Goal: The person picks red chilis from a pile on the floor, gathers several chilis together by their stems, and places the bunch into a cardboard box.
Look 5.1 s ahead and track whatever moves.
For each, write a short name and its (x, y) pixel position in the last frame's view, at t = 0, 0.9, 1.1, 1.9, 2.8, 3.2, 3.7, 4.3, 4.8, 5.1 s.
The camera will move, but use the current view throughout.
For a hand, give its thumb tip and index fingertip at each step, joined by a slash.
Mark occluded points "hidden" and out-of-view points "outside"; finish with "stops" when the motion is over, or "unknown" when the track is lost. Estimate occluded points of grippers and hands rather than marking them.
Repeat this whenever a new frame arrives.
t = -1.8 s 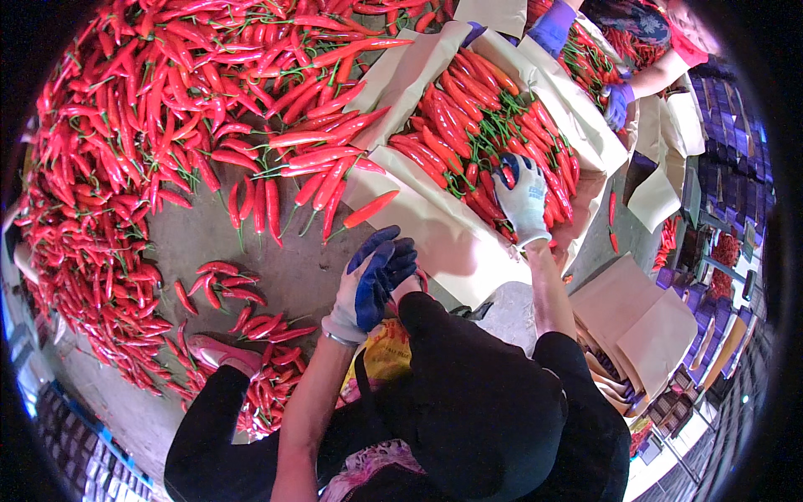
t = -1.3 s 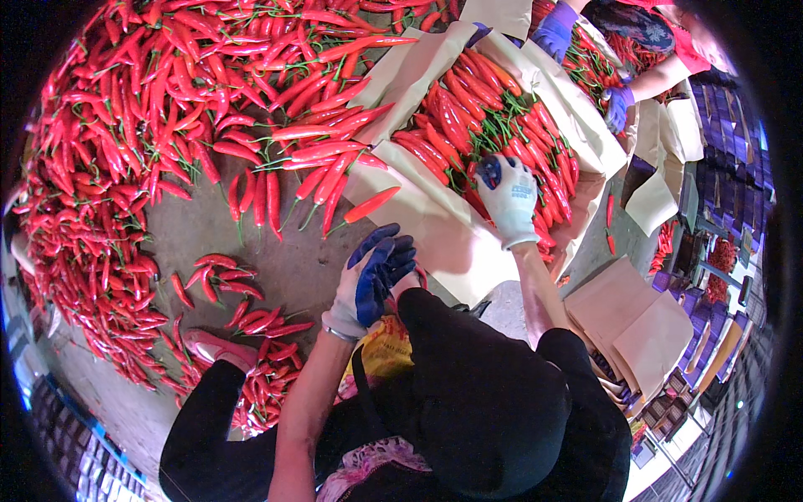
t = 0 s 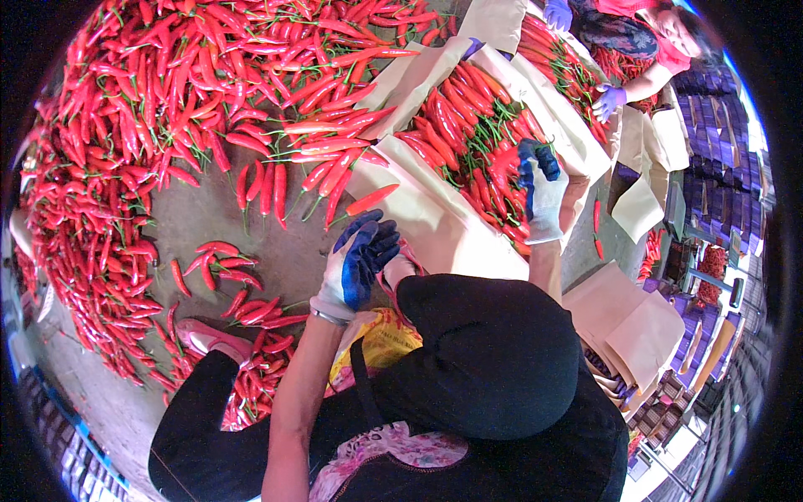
handful of small curved red chilis: (222, 265) (222, 265) (222, 265) (244, 302) hidden hidden hidden hidden hidden hidden
left hand: (363, 229)/(378, 214) (338, 234)/(344, 223) (301, 226)/(291, 217) (253, 279)/(236, 263) (262, 218)/(254, 194) (247, 318)/(248, 299) (234, 182)/(215, 163) (235, 211)/(236, 198) (195, 145)/(188, 148) (195, 149)/(198, 154)
right hand: (525, 156)/(522, 144) (451, 164)/(457, 145) (352, 203)/(347, 178) (329, 289)/(324, 275) (320, 247)/(320, 237) (283, 199)/(282, 190) (258, 149)/(267, 137) (247, 179)/(247, 175) (218, 126)/(217, 100) (206, 139)/(217, 143)

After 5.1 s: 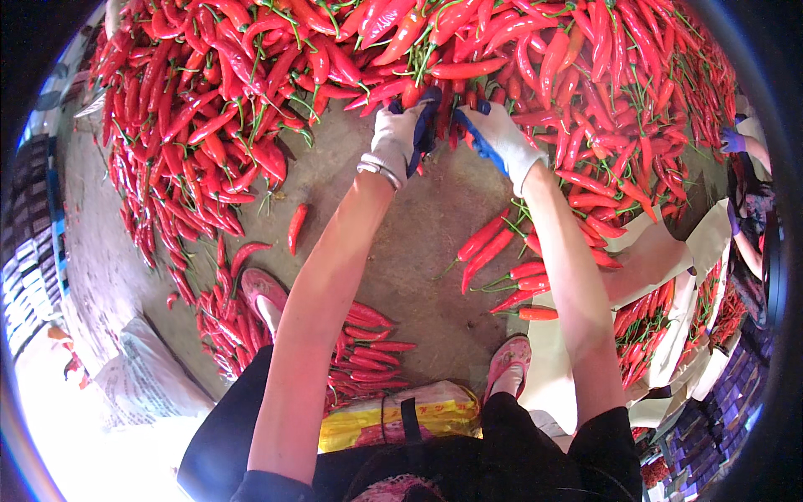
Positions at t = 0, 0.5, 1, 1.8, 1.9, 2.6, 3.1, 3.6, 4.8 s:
bunch of red chilis: (412, 103) (364, 228) (345, 252) (380, 240) (383, 229) (364, 268) (404, 247) (374, 275) (316, 288)
left hand: (430, 102)/(426, 106) (379, 224)/(377, 216) (355, 247)/(354, 234) (390, 226)/(392, 216) (394, 216)/(390, 206) (366, 254)/(365, 238) (414, 246)/(412, 224) (384, 266)/(384, 249) (305, 289)/(314, 246)
right hand: (459, 109)/(466, 126) (462, 222)/(468, 215) (413, 161)/(403, 145) (441, 215)/(460, 180) (437, 215)/(455, 176) (430, 167)/(435, 139) (463, 172)/(451, 146) (458, 233)/(468, 195) (407, 213)/(400, 184)

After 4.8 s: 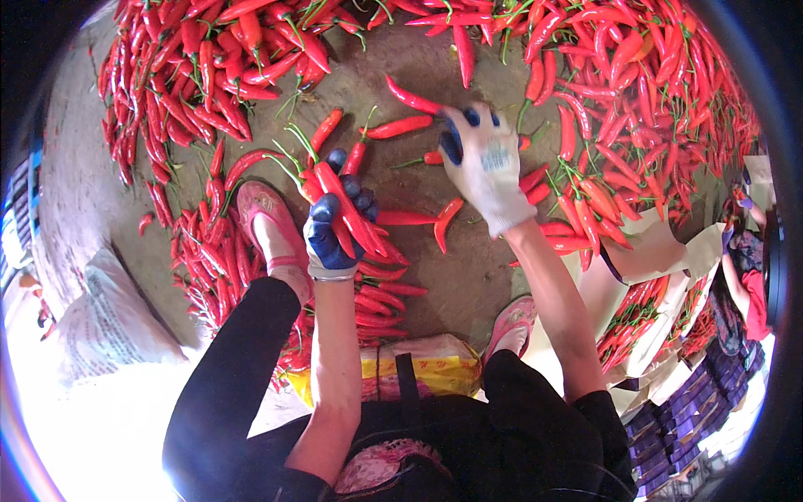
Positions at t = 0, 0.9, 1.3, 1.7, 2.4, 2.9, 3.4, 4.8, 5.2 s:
bunch of red chilis: (336, 207) (357, 186) (388, 186) (473, 109) outside (513, 51) (449, 167) (406, 212) (386, 227)
left hand: (326, 206)/(339, 159) (353, 189)/(356, 159) (391, 181)/(388, 148) (497, 105)/(490, 82) outside (556, 65)/(525, 17) (467, 169)/(452, 134) (411, 208)/(404, 189) (369, 224)/(375, 195)
right hand: (449, 142)/(450, 110) (412, 252)/(411, 224) (448, 234)/(452, 206) outside unknown

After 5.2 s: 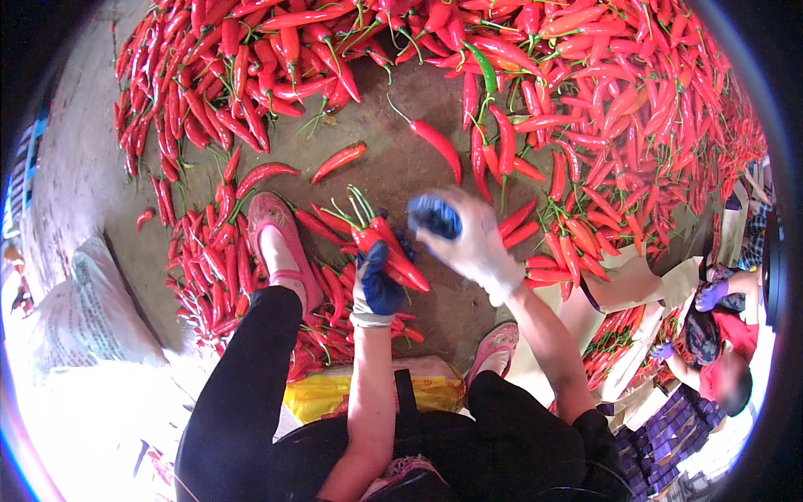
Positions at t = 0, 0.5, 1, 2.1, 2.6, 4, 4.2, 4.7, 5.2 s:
bunch of red chilis: (386, 251) (368, 255) (369, 259) (375, 253) stops
long-stemmed red chili: (439, 146) (429, 175) (433, 201) hidden hidden hidden hidden hidden hidden
slender red chili: (479, 161) (479, 161) (479, 161) (479, 161) (437, 179) (360, 188) stops
plump red chili: hidden hidden hidden (496, 164) (474, 176) (502, 145) (530, 115) (563, 192) hidden
left hand: (372, 247)/(378, 219) (349, 255)/(360, 209) (338, 261)/(360, 209) (346, 252)/(364, 204) (333, 256)/(355, 207) (339, 256)/(356, 206) (344, 253)/(360, 206) stops
right hand: (413, 230)/(421, 193) (433, 170)/(422, 165) (432, 208)/(431, 199) (478, 181)/(506, 153) (449, 188)/(467, 173) (486, 156)/(505, 136) (522, 123)/(544, 110) (539, 193)/(545, 201) (549, 212)/(569, 196)

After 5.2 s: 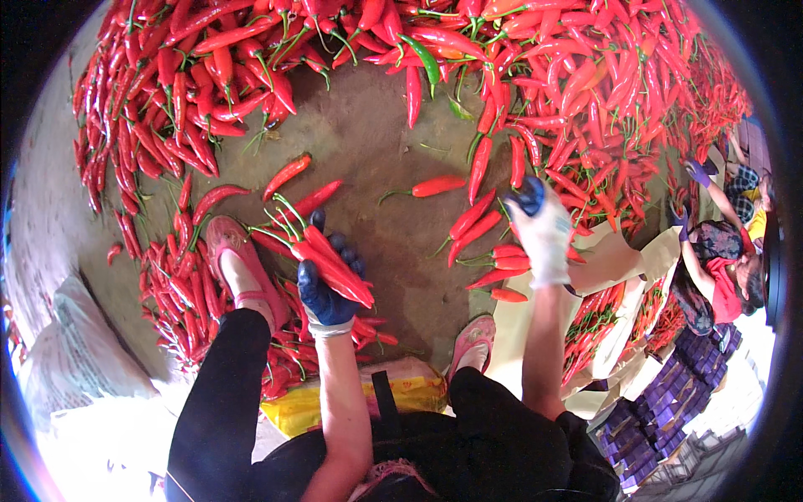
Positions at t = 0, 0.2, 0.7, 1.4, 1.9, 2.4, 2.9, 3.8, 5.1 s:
bunch of red chilis: (330, 264) (338, 261) (310, 263) (324, 260) (331, 260) (320, 260) (309, 265) (303, 268) (424, 262)
red chili: hidden hidden hidden (413, 93) (433, 114) (378, 171) (362, 160) (348, 117) hidden
left hand: (307, 265)/(321, 216) (310, 265)/(324, 213) (276, 271)/(294, 215) (300, 263)/(313, 214) (305, 259)/(319, 214) (291, 264)/(306, 215) (277, 270)/(294, 218) (266, 279)/(285, 219) (443, 282)/(425, 232)
right hand: (516, 202)/(536, 184) (463, 178)/(492, 158) (438, 101)/(443, 62) (439, 177)/(449, 165) (427, 134)/(455, 114) (382, 183)/(389, 154) (392, 155)/(373, 139) (373, 135)/(371, 106) (436, 285)/(442, 244)

